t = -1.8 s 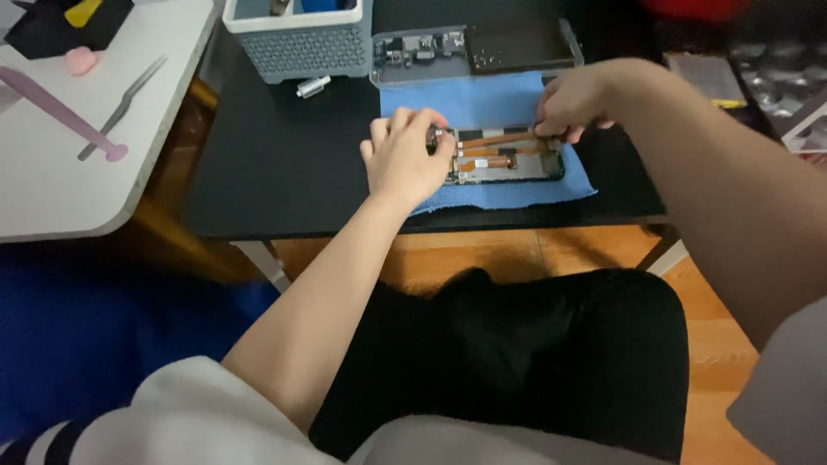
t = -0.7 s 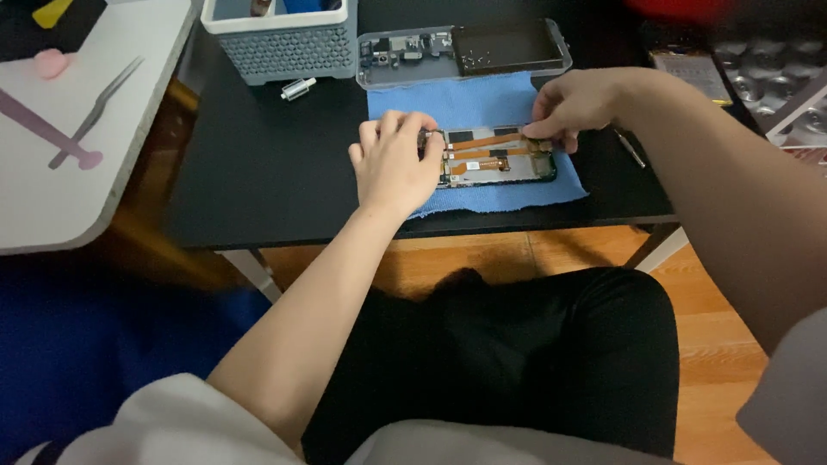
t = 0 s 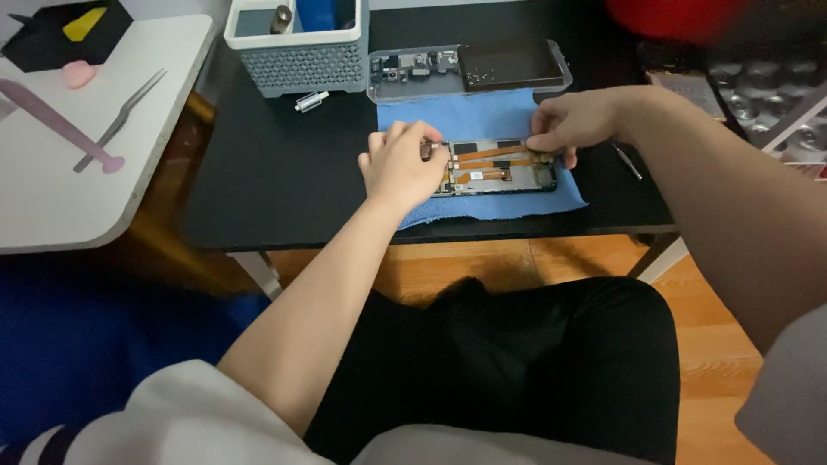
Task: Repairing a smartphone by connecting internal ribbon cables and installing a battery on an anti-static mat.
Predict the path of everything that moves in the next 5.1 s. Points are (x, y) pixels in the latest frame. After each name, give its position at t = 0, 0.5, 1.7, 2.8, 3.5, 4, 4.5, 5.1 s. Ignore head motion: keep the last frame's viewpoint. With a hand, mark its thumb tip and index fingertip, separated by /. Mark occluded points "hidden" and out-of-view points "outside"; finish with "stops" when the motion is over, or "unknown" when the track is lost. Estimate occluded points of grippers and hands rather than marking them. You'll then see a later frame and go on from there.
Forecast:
orange ribbon cable: (494, 152) (494, 148) (494, 151) (492, 150) (493, 149) (495, 151) (493, 151) (465, 159)
left hand: (441, 147)/(443, 146) (442, 150)/(439, 143) (437, 155)/(449, 152) (438, 149)/(446, 145) (434, 149)/(448, 147) (441, 150)/(445, 143) (441, 151)/(443, 145) (559, 181)/(519, 149)
right hand: (530, 147)/(532, 147) (527, 130)/(537, 138) (543, 140)/(535, 139) (540, 137)/(534, 137) (540, 139)/(535, 139) (544, 149)/(540, 135) stops

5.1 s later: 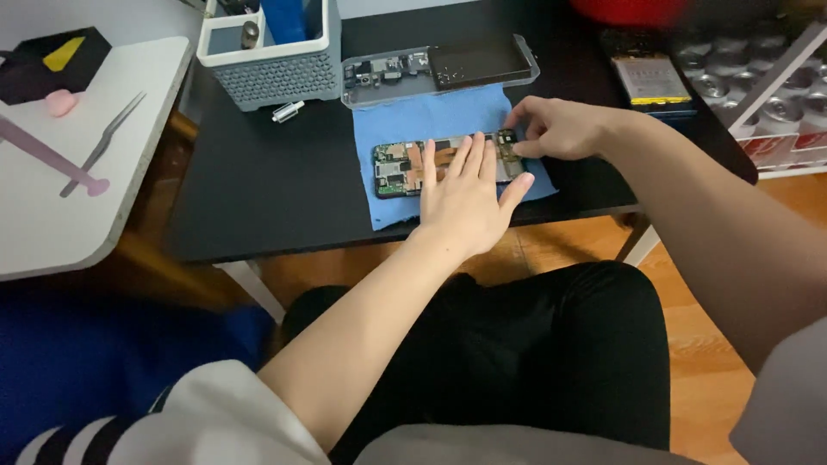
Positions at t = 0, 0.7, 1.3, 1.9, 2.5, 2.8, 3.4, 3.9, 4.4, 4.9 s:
left hand: (529, 172)/(492, 144) (514, 175)/(473, 144) (527, 179)/(485, 140) (524, 176)/(483, 142) (518, 178)/(469, 143) (513, 179)/(463, 144) (540, 155)/(509, 117) (547, 153)/(513, 117) (547, 154)/(512, 110) (520, 146)/(503, 124)
right hand: (513, 146)/(509, 127) (512, 147)/(511, 126) (495, 133)/(507, 124) (516, 129)/(513, 125) (518, 129)/(516, 126) (518, 127)/(515, 127) (642, 89)/(647, 77) (654, 100)/(639, 51) (656, 106)/(650, 41) (662, 107)/(653, 41)

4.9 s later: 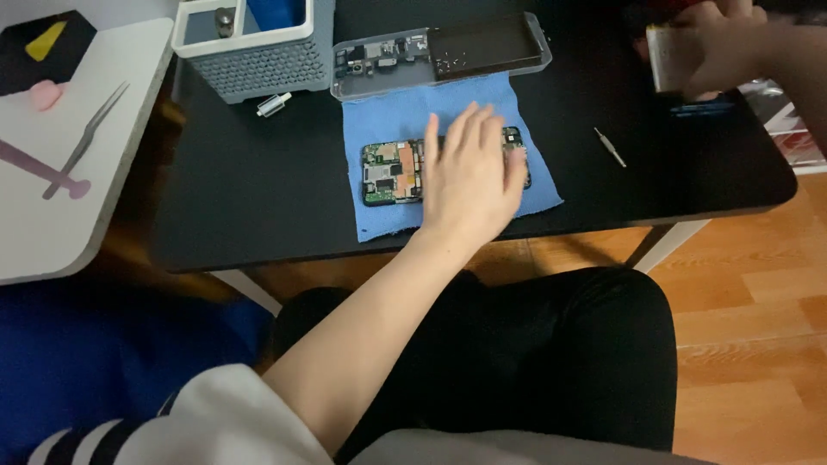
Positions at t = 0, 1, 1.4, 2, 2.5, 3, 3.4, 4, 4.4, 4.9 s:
silver phone battery with yellow edges: (678, 58) (702, 57) (678, 42) (543, 125) (470, 148) (469, 146) (493, 128) (496, 135) (547, 126) (531, 130)
left hand: (520, 149)/(503, 122) (496, 159)/(507, 142) (507, 172)/(519, 165) (492, 167)/(515, 158) (363, 157)/(389, 139) (386, 162)/(413, 142) (481, 184)/(487, 142) (478, 187)/(483, 151) (495, 180)/(507, 149) (515, 182)/(518, 164)
right hand: (692, 93)/(688, 15) (733, 30)/outside (718, 3)/outside (548, 49)/(520, 50) (489, 98)/(470, 87) (489, 99)/(476, 90) (523, 42)/(507, 54) (539, 24)/(525, 83) (592, 11)/(578, 78) (571, 17)/(563, 80)

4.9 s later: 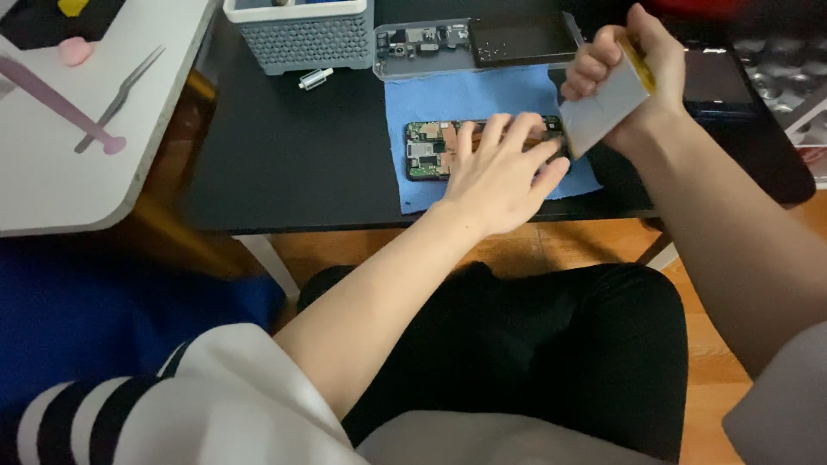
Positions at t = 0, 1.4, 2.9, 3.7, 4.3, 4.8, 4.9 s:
silver phone battery with yellow edges: (606, 102) (571, 114) (491, 132) (486, 148) (487, 152) stops
left hand: (561, 164)/(559, 150) (530, 166)/(534, 157) (427, 137)/(441, 113) (460, 147)/(440, 109) stops
right hand: (633, 8)/(620, 67) (577, 24)/(581, 76) (486, 85)/(500, 114) (473, 112)/(466, 115) (478, 126)/(463, 129) stops

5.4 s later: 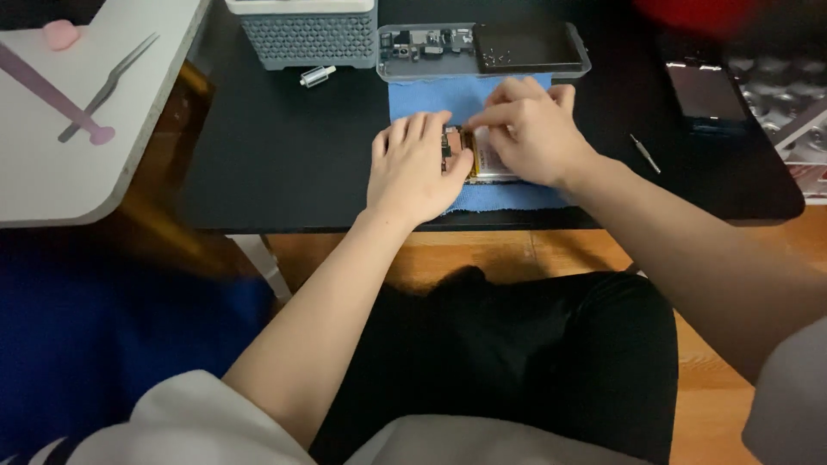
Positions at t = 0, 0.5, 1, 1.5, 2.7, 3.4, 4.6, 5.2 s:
thin metal screwdriver bit: (645, 154) (645, 154) (637, 143) (598, 140) (600, 148) (605, 141) hidden hidden
left hand: (466, 151)/(449, 117) (450, 139)/(448, 111) (543, 154)/(538, 110) (560, 158)/(533, 116) (574, 183)/(568, 146) (599, 201)/(564, 154) (522, 95)/(528, 85) (423, 54)/(422, 47)
right hand: (498, 126)/(465, 129) (500, 143)/(464, 142) (638, 145)/(659, 136) (607, 145)/(611, 146) (611, 151)/(611, 149) (598, 151)/(584, 154) (591, 148)/(575, 160) (584, 153)/(568, 161)

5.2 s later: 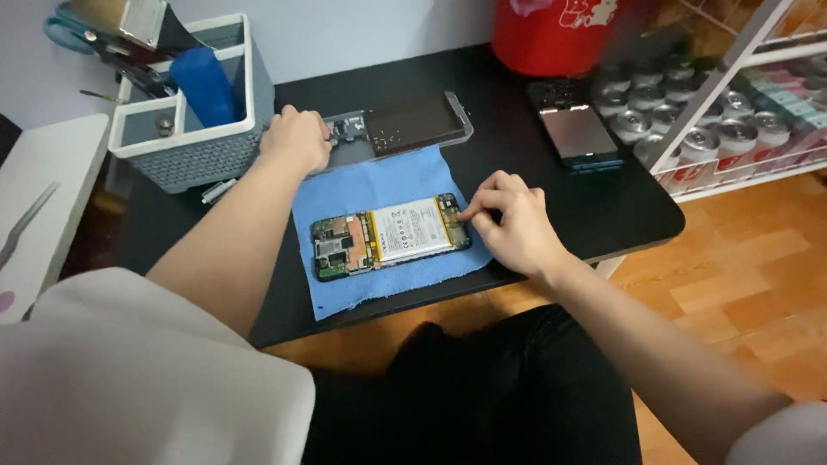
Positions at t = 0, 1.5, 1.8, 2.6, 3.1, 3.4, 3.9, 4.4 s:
black phone speaker module: (339, 130) (358, 156) (434, 212) (455, 218) (450, 215) (451, 215) (450, 206) (466, 171)
left hand: (325, 144)/(323, 138) (340, 147)/(341, 134) (435, 188)/(438, 184) (436, 175)/(446, 173) (424, 191)/(435, 188) (429, 196)/(438, 186) (429, 195)/(436, 189) (428, 195)/(435, 199)
right hand: (478, 215)/(466, 224) (477, 209)/(462, 218) (483, 208)/(462, 219) (465, 224)/(449, 197) (457, 218)/(447, 192) (453, 214)/(443, 188) (449, 204)/(447, 184) (479, 154)/(487, 153)

